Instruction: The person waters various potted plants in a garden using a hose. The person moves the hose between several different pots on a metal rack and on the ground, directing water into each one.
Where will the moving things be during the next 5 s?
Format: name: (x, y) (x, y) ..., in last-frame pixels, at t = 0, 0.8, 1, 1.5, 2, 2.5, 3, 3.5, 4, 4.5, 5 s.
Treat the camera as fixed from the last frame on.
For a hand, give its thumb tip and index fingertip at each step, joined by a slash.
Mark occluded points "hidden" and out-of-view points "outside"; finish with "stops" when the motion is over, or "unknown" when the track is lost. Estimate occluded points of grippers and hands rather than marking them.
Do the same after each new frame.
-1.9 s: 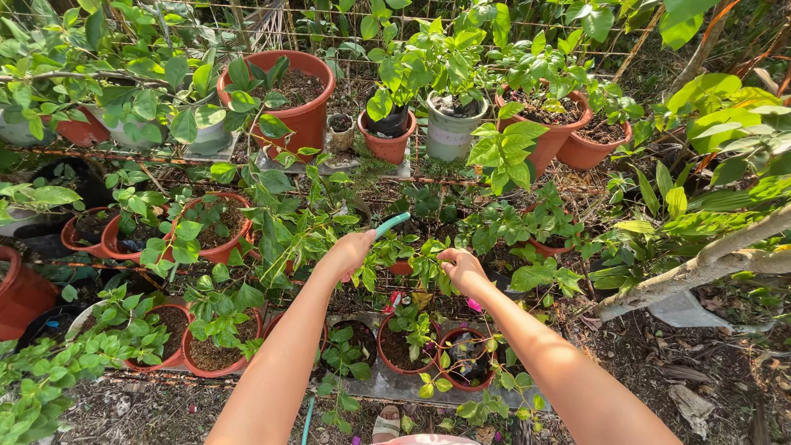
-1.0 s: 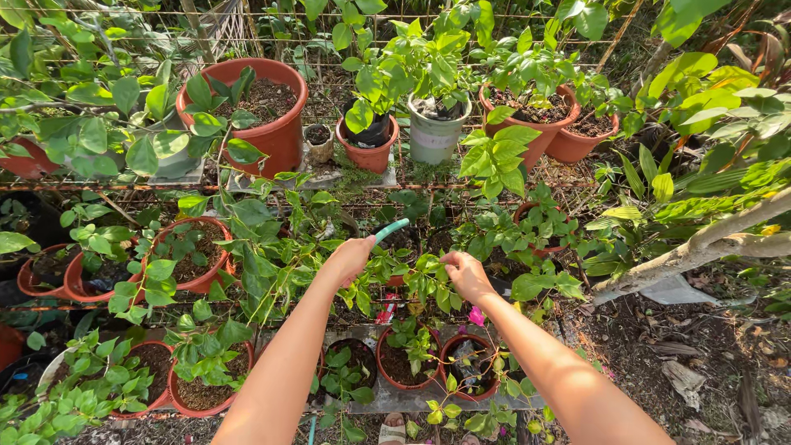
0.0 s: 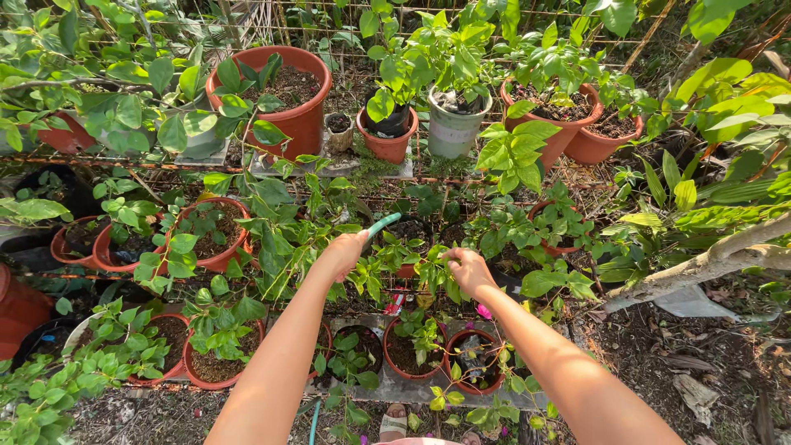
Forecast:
green garden hose: (383, 222) (380, 231) (387, 240) (380, 245) (398, 229) (392, 220) (402, 219) (396, 217) (338, 213) (330, 222) (331, 227)
left hand: (365, 230)/(354, 256) (360, 243)/(355, 261) (367, 251)/(362, 270) (360, 254)/(354, 278) (380, 238)/(372, 260) (375, 229)/(369, 247) (385, 228)/(380, 247) (380, 227)/(375, 244) (322, 230)/(320, 246) (314, 239)/(313, 260) (312, 246)/(314, 260)
right hand: (451, 262)/(445, 256) (446, 268)/(442, 263) (444, 270)/(441, 265) (443, 269)/(440, 264) (445, 268)/(442, 263) (455, 265)/(450, 259) (463, 255)/(461, 252) (470, 253)/(467, 250) (435, 248)/(432, 245) (409, 250)/(405, 249) (411, 253)/(406, 251)

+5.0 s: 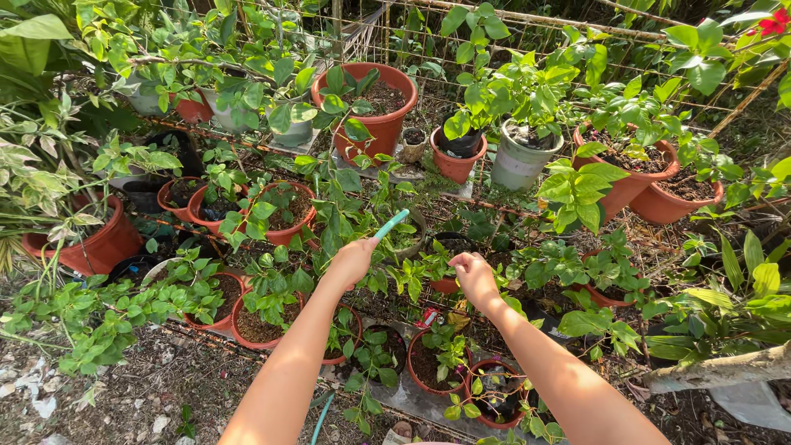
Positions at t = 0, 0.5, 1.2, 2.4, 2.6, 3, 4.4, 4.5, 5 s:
green garden hose: (391, 224) (389, 226) (384, 211) (392, 201) (398, 197) (397, 190) (440, 230) (461, 233) (592, 277)
left hand: (371, 237)/(369, 250) (371, 238)/(367, 258) (366, 230)/(363, 252) (374, 226)/(367, 249) (384, 223)/(376, 246) (384, 215)/(379, 237) (418, 248)/(408, 268) (437, 249)/(425, 267) (561, 287)/(543, 299)
right hand: (458, 266)/(453, 263) (456, 266)/(451, 265) (449, 265)/(444, 263) (443, 266)/(439, 263) (452, 266)/(447, 264) (460, 266)/(455, 264) (454, 270)/(449, 268) (467, 272)/(461, 270) (560, 316)/(555, 312)

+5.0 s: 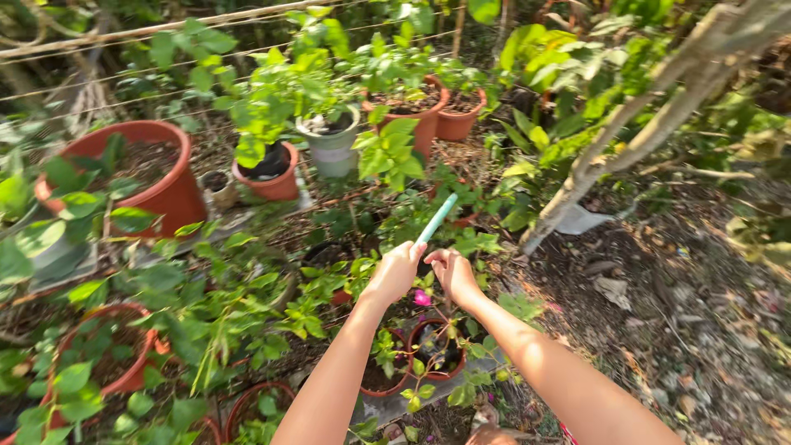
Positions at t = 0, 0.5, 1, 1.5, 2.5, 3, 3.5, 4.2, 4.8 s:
green garden hose: (436, 220) (490, 210) (509, 208) (469, 189) (460, 188) (467, 174) (476, 170) (451, 175) (473, 172)
left hand: (421, 243)/(415, 261) (482, 230)/(470, 248) (504, 231)/(494, 246) (467, 216)/(459, 235) (456, 210)/(455, 231) (462, 196)/(457, 214) (470, 194)/(468, 210) (446, 195)/(444, 218) (464, 195)/(461, 211)
right hand: (436, 263)/(431, 262) (527, 241)/(518, 240) (551, 249)/(544, 250) (532, 241)/(524, 241) (517, 233)/(510, 235) (521, 233)/(514, 236) (527, 233)/(521, 235) (517, 231)/(509, 232) (527, 235)/(520, 237)

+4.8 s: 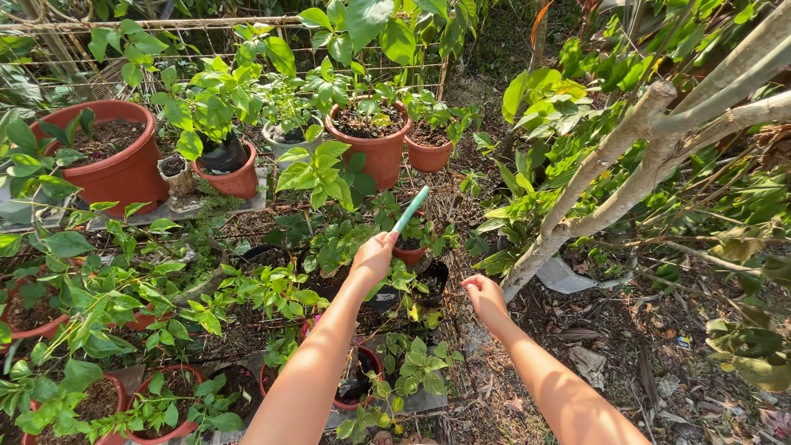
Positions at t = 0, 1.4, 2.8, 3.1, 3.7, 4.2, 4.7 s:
green garden hose: (410, 210) (393, 218) (309, 269) (369, 164) (404, 126) (399, 122) (418, 123)
left hand: (393, 232)/(393, 246) (381, 242)/(380, 253) (249, 361)/(265, 375) (326, 190)/(334, 217) (385, 141)/(392, 158) (377, 150)/(382, 167) (394, 152)/(397, 171)
right hand: (469, 285)/(463, 285) (473, 291)/(469, 290) (345, 153)/(341, 167) (429, 74)/(418, 85) (441, 77)/(438, 76) (430, 68)/(426, 59) (447, 76)/(441, 64)

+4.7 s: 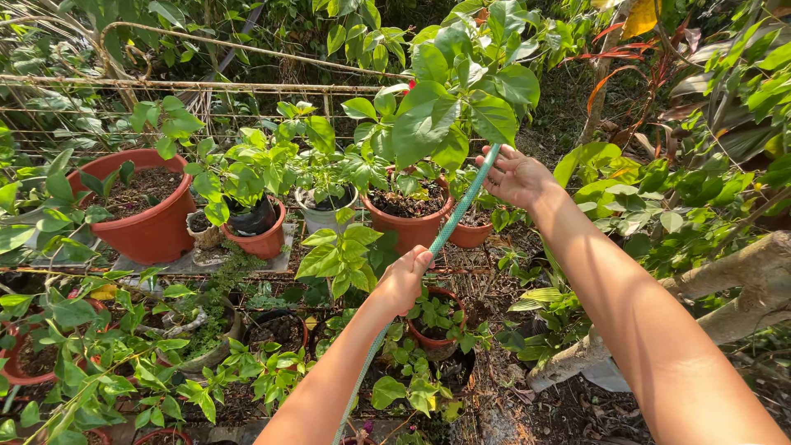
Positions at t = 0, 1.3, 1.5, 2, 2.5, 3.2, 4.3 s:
green garden hose: (459, 211) (435, 203) (440, 198) (462, 203) (450, 199) (452, 213) (471, 193)
left hand: (428, 249)/(429, 267) (409, 228)/(414, 247) (414, 226)/(417, 246) (437, 227)/(439, 245) (426, 229)/(429, 247) (423, 244)/(425, 264) (441, 219)/(445, 239)
right hand: (497, 159)/(492, 145) (474, 212)/(468, 187) (504, 221)/(505, 197) (529, 231)/(536, 209) (524, 235)/(529, 215) (520, 242)/(524, 224) (547, 264)/(548, 247)

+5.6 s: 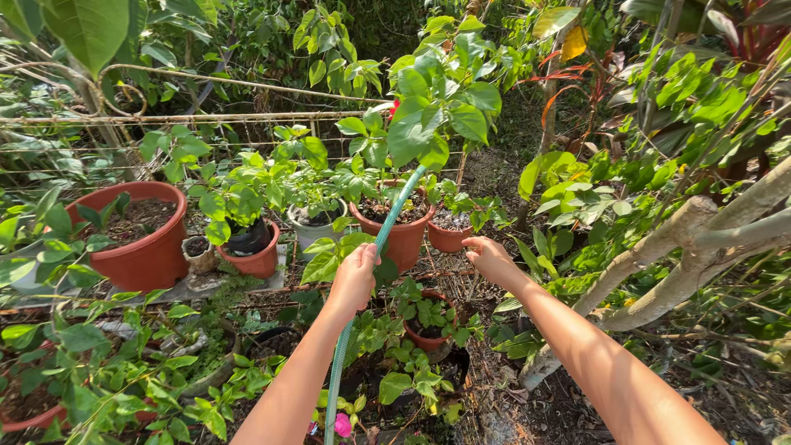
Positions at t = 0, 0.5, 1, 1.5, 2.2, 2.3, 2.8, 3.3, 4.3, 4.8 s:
green garden hose: (395, 210) (360, 219) (361, 225) (373, 225) (379, 227) (380, 228) (381, 225) (366, 215) (349, 211) (355, 198)
left hand: (371, 244)/(377, 263) (338, 259)/(345, 276) (339, 266)/(345, 284) (348, 265)/(355, 283) (354, 268)/(360, 287) (355, 269)/(360, 288) (356, 266)/(361, 286) (346, 254)/(354, 272) (330, 253)/(338, 271) (341, 224)/(348, 243)
right hand: (469, 253)/(466, 241) (430, 235)/(428, 220) (435, 244)/(438, 226) (439, 246)/(441, 230) (443, 249)/(442, 236) (444, 250)/(442, 236) (444, 249)/(443, 237) (438, 237)/(439, 220) (429, 242)/(431, 227) (439, 243)/(440, 228)

